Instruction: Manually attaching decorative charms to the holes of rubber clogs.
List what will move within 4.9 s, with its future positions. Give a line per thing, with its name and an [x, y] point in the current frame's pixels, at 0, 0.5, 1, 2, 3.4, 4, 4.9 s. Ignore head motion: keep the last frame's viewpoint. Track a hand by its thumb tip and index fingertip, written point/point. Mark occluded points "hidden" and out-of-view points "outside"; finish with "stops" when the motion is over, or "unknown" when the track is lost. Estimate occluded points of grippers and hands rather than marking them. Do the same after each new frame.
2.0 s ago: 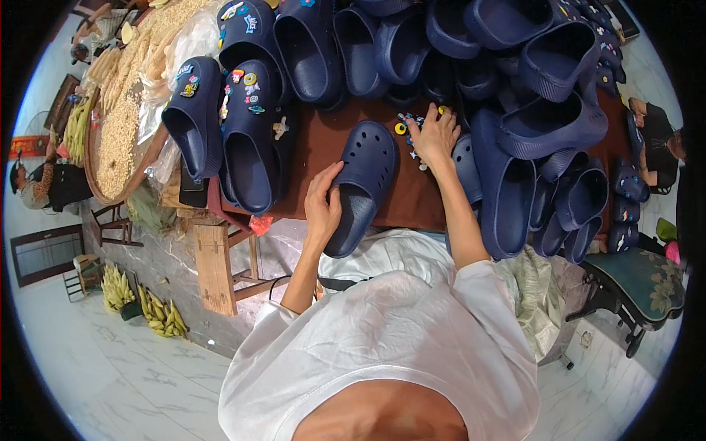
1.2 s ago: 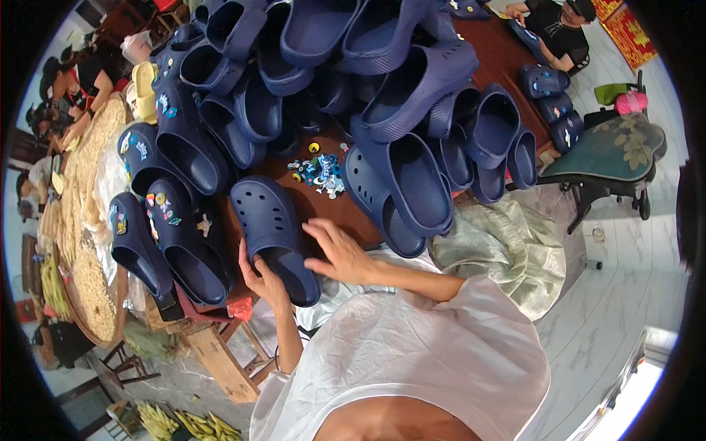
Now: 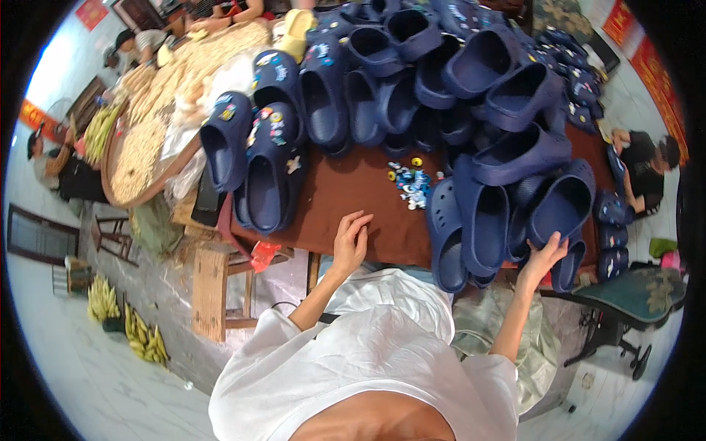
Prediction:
navy clog with colorful charms: [269, 165] [269, 165] [269, 165] [269, 165] [357, 224] [365, 226] [377, 229]
teal planet charm: [277, 141] [277, 141] [277, 141] [277, 141] [361, 191] [380, 199] hidden
left hand: [364, 228]/[370, 216] [352, 228]/[355, 216] [318, 217]/[324, 204] [258, 164]/[253, 142] [348, 216]/[351, 201] [360, 203]/[364, 195] [382, 185]/[390, 173]
right hand: [559, 233]/[564, 232] [548, 231]/[561, 233] [541, 240]/[556, 238] [367, 248]/[363, 237] [380, 245]/[382, 227] [387, 204]/[394, 200] [386, 194]/[402, 196]

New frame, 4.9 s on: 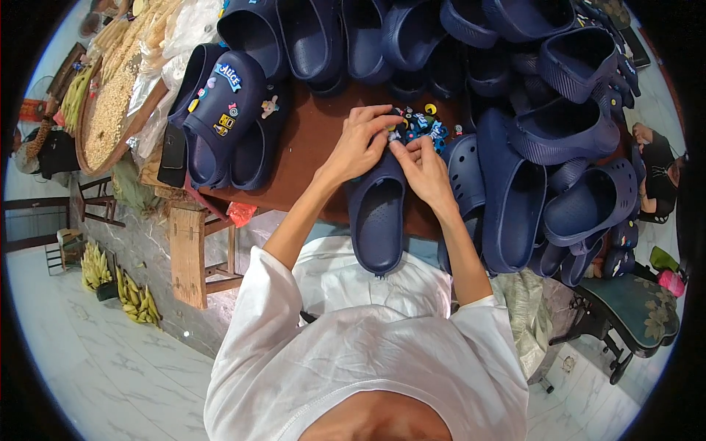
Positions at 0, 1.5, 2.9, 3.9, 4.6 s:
left hand: [386, 136]/[398, 121] [394, 120]/[395, 112] [379, 118]/[365, 103] [422, 118]/[416, 111] [377, 164]/[380, 149]
right hand: [391, 148]/[410, 150] [414, 125]/[429, 122] [397, 145]/[407, 151] [394, 153]/[407, 162] [385, 154]/[402, 172]

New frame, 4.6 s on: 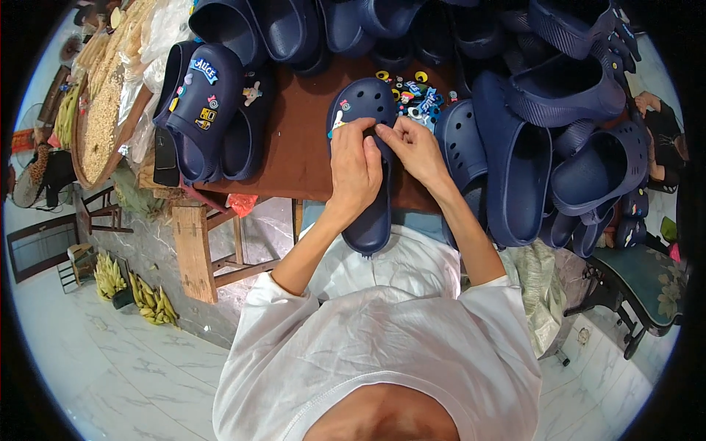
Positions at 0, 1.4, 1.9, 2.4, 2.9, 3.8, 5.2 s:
navy clog with colorful charms: [364, 165] [362, 167] [357, 161] [343, 166] [342, 165] [360, 159] [360, 159]
teal planet charm: hidden [392, 132] [387, 141] [369, 139] hidden hidden hidden
left hand: [369, 140]/[371, 124] [368, 140]/[371, 124] [374, 178]/[368, 161] [377, 162]/[367, 151] [371, 164]/[358, 151] [373, 197]/[363, 181] [406, 86]/[411, 75]
right hand: [377, 129]/[398, 146] [397, 123]/[408, 136] [394, 149]/[383, 127] [375, 147]/[365, 131] [369, 142]/[365, 132] [418, 111]/[440, 94] [399, 155]/[411, 171]

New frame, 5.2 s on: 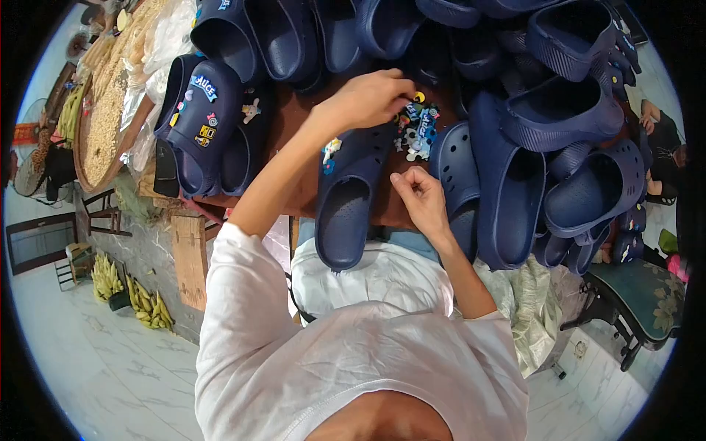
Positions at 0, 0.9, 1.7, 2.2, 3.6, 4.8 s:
left hand: [400, 107]/[406, 95] [346, 137]/[338, 121] [339, 137]/[335, 129] [336, 138]/[331, 131] [311, 150]/[320, 150] [337, 126]/[343, 116]
right hand: [392, 176]/[404, 192] [361, 119]/[361, 111] [349, 126]/[349, 116] [343, 122]/[351, 115] [356, 179]/[361, 157] [353, 234]/[382, 197]

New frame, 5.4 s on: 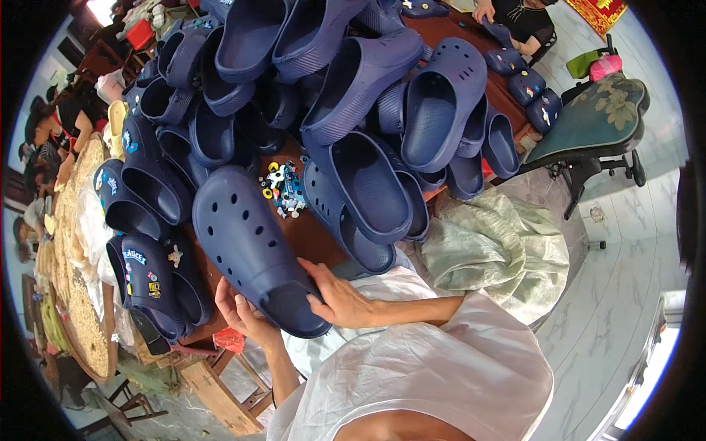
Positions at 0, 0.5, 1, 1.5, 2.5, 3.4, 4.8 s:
navy clog with colorful charms: [256, 251] [474, 166] [505, 149] [501, 130] [495, 163] [493, 165] [485, 167]
left hand: [237, 296]/[227, 277] [291, 254]/[295, 246] [291, 255]/[295, 248] [307, 258]/[311, 251] [309, 257]/[314, 249] [308, 257]/[313, 249] [179, 294]/[167, 293]
right hand: [310, 301]/[304, 261] [453, 252]/[473, 221] [519, 177]/[523, 161] [496, 162]/[513, 144] [489, 178]/[492, 178] [524, 172]/[507, 163] [377, 286]/[373, 281]

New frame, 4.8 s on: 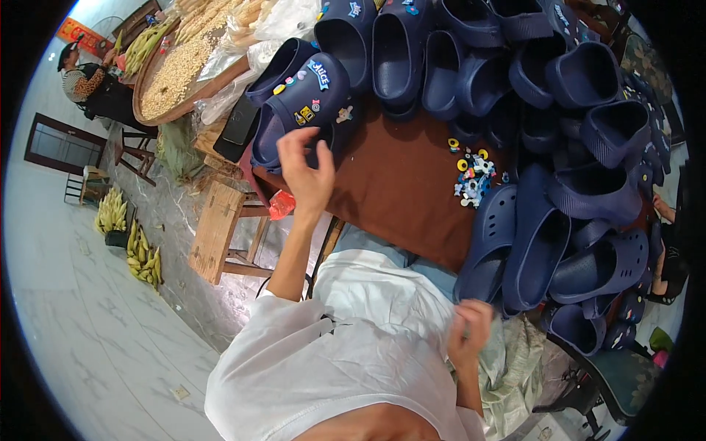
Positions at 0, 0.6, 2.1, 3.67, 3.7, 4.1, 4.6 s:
navy clog with Alice charms: [300, 110] [347, 145] [411, 222] stops
blue Alice banner charm: [319, 74] [375, 109] [445, 179] hidden hidden hidden hidden
left hand: [321, 144]/[313, 132] [352, 161]/[334, 148] [438, 189]/[426, 170] [425, 188]/[417, 182] [424, 187]/[417, 181] [422, 179]/[419, 183] [417, 201]/[413, 190]
right hand: [462, 316]/[463, 310] [433, 250]/[433, 243] [443, 183]/[460, 171] [444, 213]/[465, 200] [444, 214]/[466, 201] [428, 226]/[463, 209] [430, 223]/[459, 208]

